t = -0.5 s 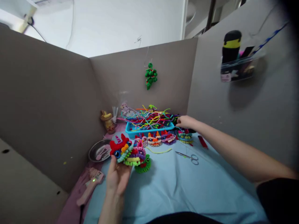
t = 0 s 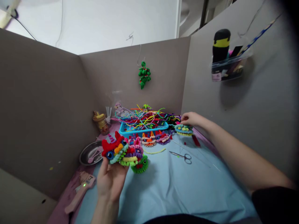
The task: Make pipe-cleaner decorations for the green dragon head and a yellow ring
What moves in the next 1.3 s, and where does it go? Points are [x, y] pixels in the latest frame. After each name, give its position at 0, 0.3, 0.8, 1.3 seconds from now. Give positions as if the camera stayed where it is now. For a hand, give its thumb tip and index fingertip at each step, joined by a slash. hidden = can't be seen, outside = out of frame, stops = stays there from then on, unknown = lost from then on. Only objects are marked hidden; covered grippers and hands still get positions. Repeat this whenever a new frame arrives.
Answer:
bunch of red and pink dragon heads: [121, 151] [130, 141] [134, 145] [121, 140]
light blue and yellow dragon head: [184, 129] [161, 116] [122, 148] [106, 150]
left hand: [107, 155]/[111, 144] [116, 145]/[121, 137] [118, 148]/[118, 141] [102, 149]/[102, 140]
right hand: [181, 124]/[182, 123] [164, 108]/[166, 107] [131, 131]/[129, 133] [159, 133]/[161, 135]

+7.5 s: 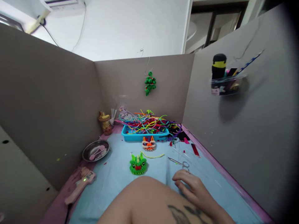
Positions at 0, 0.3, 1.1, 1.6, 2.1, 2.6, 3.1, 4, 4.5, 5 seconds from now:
orange dragon head: [149, 144] [149, 144] [142, 138] [118, 137] [122, 139] [124, 140] [122, 144] stops
right hand: [178, 182]/[174, 183] [170, 170]/[167, 171] [143, 131]/[145, 134] [121, 131]/[123, 132] [122, 130]/[125, 131] [124, 132]/[127, 134] [123, 135]/[125, 136] [159, 154]/[158, 156] [146, 154]/[143, 152] [144, 160]/[140, 155]

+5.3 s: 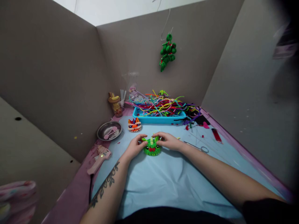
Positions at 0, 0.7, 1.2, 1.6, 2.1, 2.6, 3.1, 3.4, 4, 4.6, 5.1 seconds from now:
green dragon head: [152, 147] [152, 147] [152, 147] [152, 147] [147, 128] stops
left hand: [148, 142]/[147, 136] [147, 141]/[147, 140] [147, 145]/[148, 137] [138, 135]/[138, 132] [122, 130]/[122, 129] [126, 124]/[124, 122] [133, 120]/[134, 120] [130, 121]/[131, 121] [129, 123]/[131, 122] [116, 117]/[118, 116] [113, 121]/[114, 121]
right hand: [157, 143]/[152, 137] [157, 140]/[155, 140] [158, 144]/[153, 137] [151, 140]/[150, 139] [146, 122]/[148, 124] [151, 119]/[151, 122] [167, 138]/[164, 136] [149, 121]/[148, 120] [145, 118]/[144, 120] [146, 117]/[144, 118] [154, 132]/[151, 132]

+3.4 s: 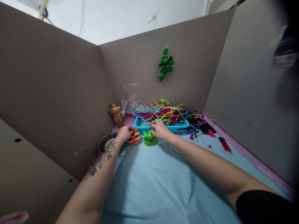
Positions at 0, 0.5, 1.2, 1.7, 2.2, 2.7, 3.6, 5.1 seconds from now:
translucent glue sticks: hidden hidden hidden hidden hidden [121, 124] [136, 107] [165, 145]
left hand: [133, 132]/[134, 132] [132, 134]/[133, 133] [119, 128]/[120, 127] [115, 132]/[116, 132] unknown
right hand: [152, 132]/[151, 131] [148, 129]/[147, 130] [149, 128]/[147, 129] [158, 145]/[154, 144] [166, 147]/[161, 148] [170, 148]/[166, 149] [162, 127]/[158, 125] [154, 155]/[160, 163]

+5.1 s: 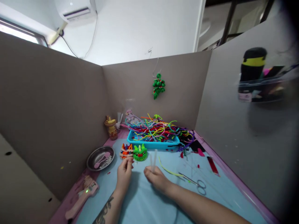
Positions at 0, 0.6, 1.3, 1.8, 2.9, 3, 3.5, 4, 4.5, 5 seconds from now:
translucent glue sticks: [154, 162] [147, 147] [122, 154] [106, 140] [113, 144] stops
round metal dish: [100, 159] [100, 159] [100, 159] [100, 159] [106, 150] stops
left hand: [132, 160]/[134, 160] [137, 165]/[136, 160] [123, 150]/[126, 152] [106, 148]/[108, 145] [108, 161]/[110, 160] [112, 158]/[114, 154] [121, 152]/[121, 151] [118, 154]/[117, 151] [130, 145]/[129, 144] [127, 142]/[125, 140]
right hand: [142, 173]/[147, 182] [149, 159]/[148, 158] [138, 173]/[136, 177] [147, 186]/[143, 192] [147, 190]/[145, 193] [147, 190]/[145, 193] [147, 192]/[145, 194] [146, 192]/[145, 194] stops

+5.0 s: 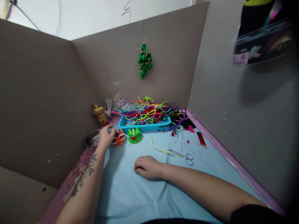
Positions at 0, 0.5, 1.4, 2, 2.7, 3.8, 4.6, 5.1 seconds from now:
yellow pipe cleaner: [162, 151] [160, 150] [145, 145] [146, 140] [148, 137] [143, 139] [139, 140] [142, 136]
left hand: [116, 129]/[114, 127] [132, 144]/[133, 139] [136, 136]/[137, 135] [131, 136]/[129, 139] [137, 138]/[136, 134] [135, 136]/[134, 137] [125, 134]/[126, 134] [101, 130]/[101, 129]
right hand: [137, 171]/[135, 172] [161, 148]/[162, 147] [152, 143]/[151, 144] [158, 137]/[158, 138] [164, 132]/[164, 135] [157, 139]/[156, 141] [154, 144]/[154, 145] [154, 142]/[155, 143]

